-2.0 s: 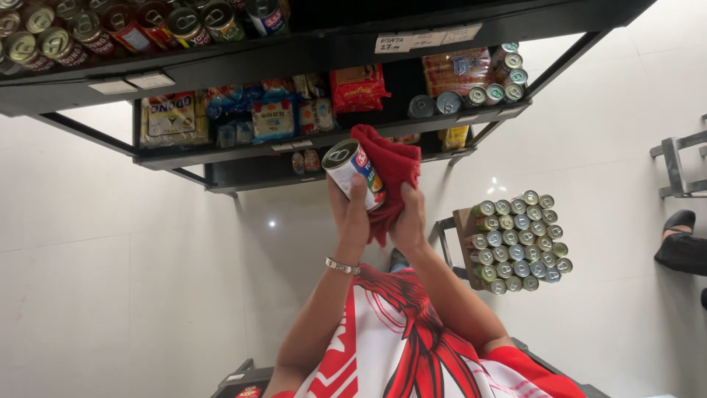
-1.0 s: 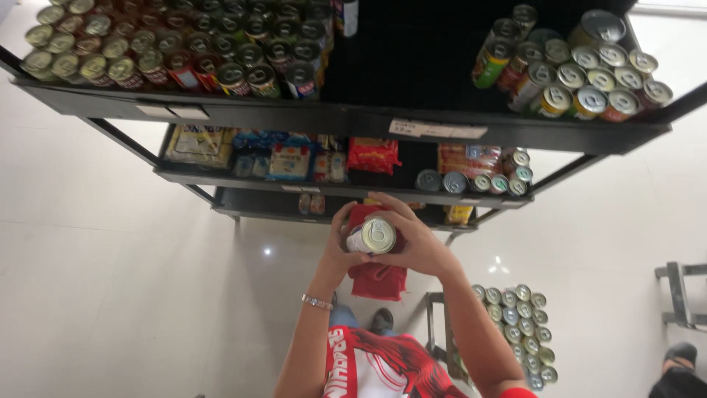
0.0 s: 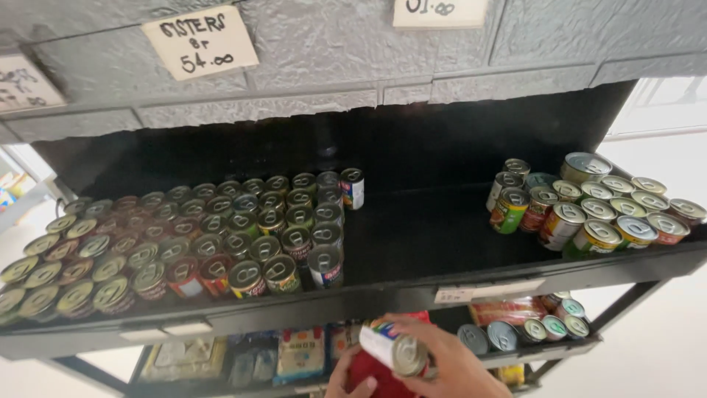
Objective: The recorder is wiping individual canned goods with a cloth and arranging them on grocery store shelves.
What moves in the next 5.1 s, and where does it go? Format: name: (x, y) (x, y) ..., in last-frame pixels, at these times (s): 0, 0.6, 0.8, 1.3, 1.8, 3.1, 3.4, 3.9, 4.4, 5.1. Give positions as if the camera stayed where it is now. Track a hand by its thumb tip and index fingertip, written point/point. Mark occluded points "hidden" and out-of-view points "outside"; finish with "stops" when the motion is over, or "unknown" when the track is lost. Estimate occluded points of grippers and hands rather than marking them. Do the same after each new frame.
red cloth: (381, 378) (402, 358) (393, 354) (365, 374) outside outside outside outside outside outside
blue and white 555 tuna can: (394, 346) (371, 197) (365, 203) (359, 213) stops
left hand: (372, 374)/(365, 343) (384, 361)/(388, 330) (378, 356)/(375, 324) (336, 369)/(325, 331) outside/(480, 371) outside outside outside outside outside
right hand: (398, 380)/(392, 333) (371, 210)/(375, 180) (363, 205)/(372, 178) (401, 326)/(392, 279) outside/(473, 385) outside outside outside outside outside

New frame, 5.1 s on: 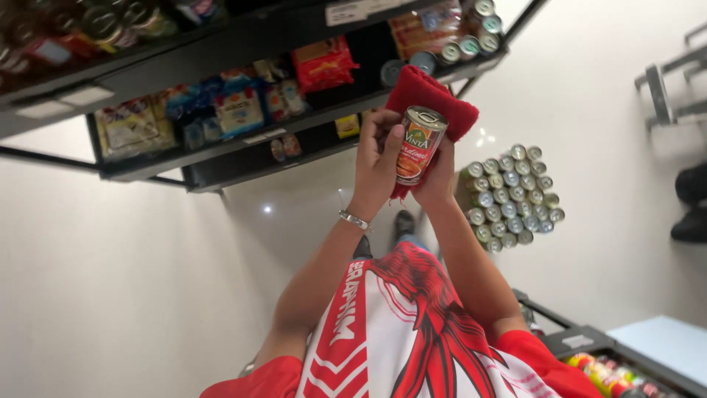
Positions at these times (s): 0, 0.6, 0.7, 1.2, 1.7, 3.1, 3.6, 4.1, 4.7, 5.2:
red cloth: (440, 105) (363, 110) (368, 109) (335, 117) (326, 141) (381, 161) (359, 153) (303, 151) (263, 114) (268, 91)
red Vinta sardines can: (418, 145) (335, 119) (341, 133) (316, 144) (297, 157) (342, 137) (333, 129) (305, 114) (316, 18) (292, 26)
left hand: (396, 128)/(395, 114) (357, 127)/(320, 102) (355, 139)/(328, 106) (325, 133)/(306, 121) (319, 159)/(295, 145) (321, 135)/(323, 91) (335, 127)/(294, 96) (276, 115)/(262, 97) (249, 82)/(241, 64) (246, 59)/(242, 43)
right hand: (441, 132)/(418, 121) (367, 147)/(355, 119) (376, 130)/(357, 105) (341, 129)/(336, 95) (341, 145)/(323, 135) (365, 113)/(347, 87) (349, 133)/(322, 83) (284, 115)/(259, 56) outside outside

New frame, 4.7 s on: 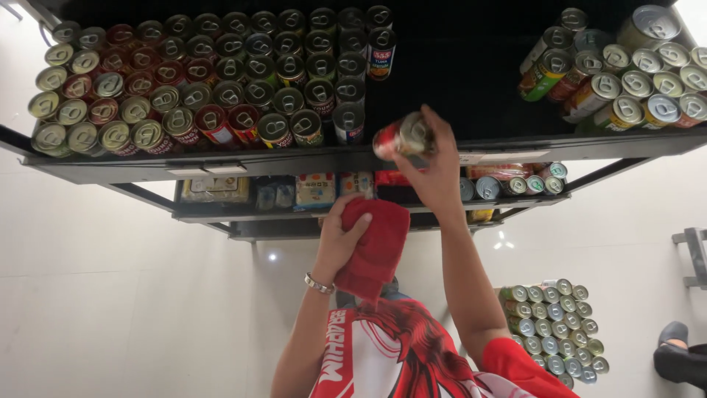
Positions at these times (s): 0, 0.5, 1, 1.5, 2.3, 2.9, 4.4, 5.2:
red cloth: (372, 245) (378, 222) (392, 216) (489, 288) outside outside outside outside
red Vinta sardines can: (403, 138) (378, 122) (421, 126) stops
green and yellow can: (515, 294) (515, 294) (515, 294) (515, 294) (515, 294) (554, 335) outside outside
left hand: (368, 217)/(363, 197) (367, 191)/(364, 175) (382, 200)/(373, 169) (500, 276)/(505, 229) outside (547, 344)/(549, 320) outside outside
right hand: (390, 158)/(418, 111) (368, 134)/(382, 105) (390, 170)/(406, 131) (492, 292)/(475, 276) outside outside/(587, 397) outside outside

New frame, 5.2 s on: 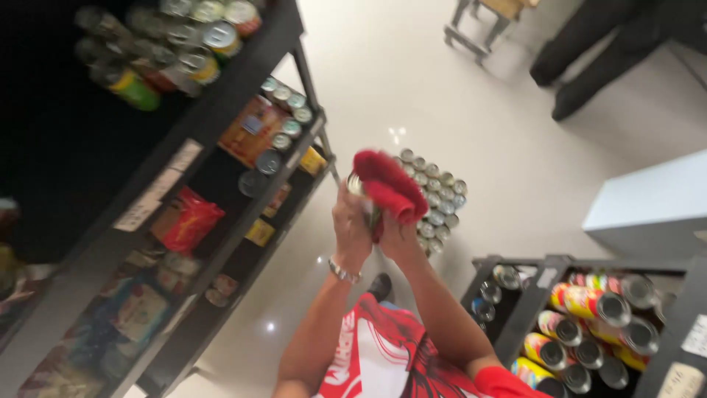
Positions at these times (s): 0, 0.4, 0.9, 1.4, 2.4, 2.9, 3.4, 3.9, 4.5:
red cloth: (390, 188) (262, 263) (146, 339) outside (100, 289) (10, 290) (45, 271) (328, 238) (421, 256)
green and yellow can: (362, 197) (228, 315) outside outside outside outside (8, 241) stops
left hand: (350, 193)/(362, 174) (205, 329)/(227, 278) outside/(92, 392) outside/(62, 366) (34, 287)/(51, 269) outside (41, 251)/(15, 233) (318, 213)/(305, 191) (393, 234)/(383, 225)
right hand: (391, 196)/(384, 171) (281, 248)/(258, 237) (143, 340)/(133, 332) outside/(3, 372) outside outside outside/(2, 204) (333, 227)/(329, 216) (426, 249)/(425, 242)

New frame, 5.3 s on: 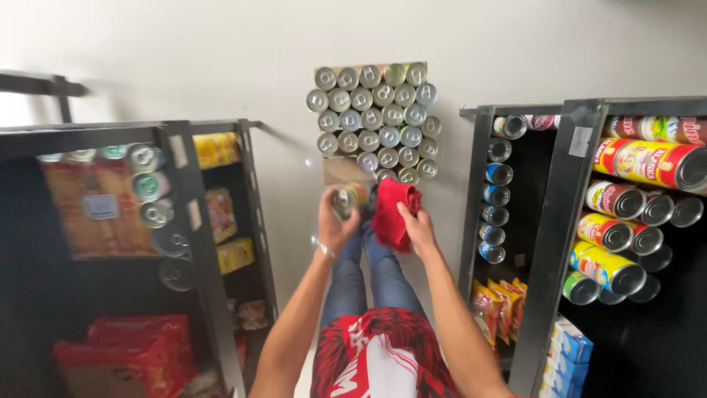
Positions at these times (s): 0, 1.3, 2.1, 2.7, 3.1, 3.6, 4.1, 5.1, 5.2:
red cloth: (394, 213) (402, 238) (343, 328) (262, 217) (194, 310) outside outside outside outside
yellow, green and orange can: (349, 200) (348, 252) (313, 276) (251, 224) (231, 261) (194, 349) outside outside outside
left hand: (355, 207)/(337, 186) (342, 333)/(306, 285) (256, 395)/(279, 314) (167, 340)/(153, 233) outside/(159, 311) outside outside outside outside
right hand: (398, 202)/(395, 197) (410, 299)/(389, 244) (421, 271)/(358, 374) (274, 216)/(238, 210) (211, 320)/(205, 275) outside outside unknown

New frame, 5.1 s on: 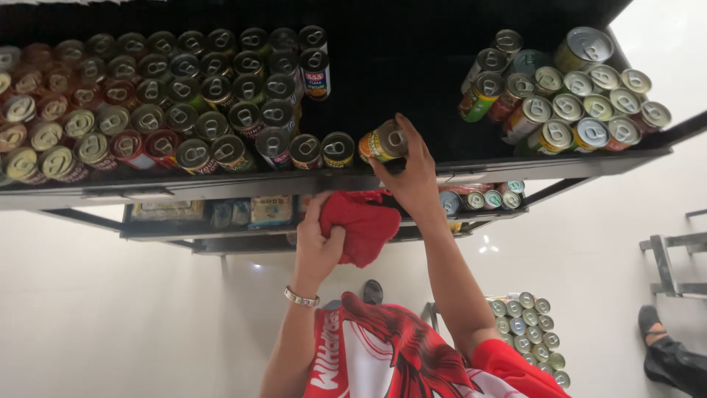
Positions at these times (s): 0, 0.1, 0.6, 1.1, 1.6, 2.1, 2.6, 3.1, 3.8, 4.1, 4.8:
red cloth: (360, 224) (361, 223) (357, 224) (416, 277) outside outside outside outside outside outside outside
yellow, green and orange can: (384, 143) (377, 146) (376, 165) (376, 165) (376, 165) hidden hidden hidden hidden hidden hidden
blue and white 555 tuna can: (484, 363) (484, 363) (484, 363) (484, 363) (484, 363) (484, 363) (490, 392) outside outside outside outside
left hand: (334, 225)/(332, 193) (337, 222)/(333, 191) (342, 215)/(332, 190) (421, 254)/(422, 235) (524, 396)/(533, 375) outside outside outside outside outside outside
right hand: (372, 159)/(400, 116) (364, 161)/(389, 117) (368, 177)/(384, 138) (429, 283)/(413, 264) outside outside outside outside outside outside outside

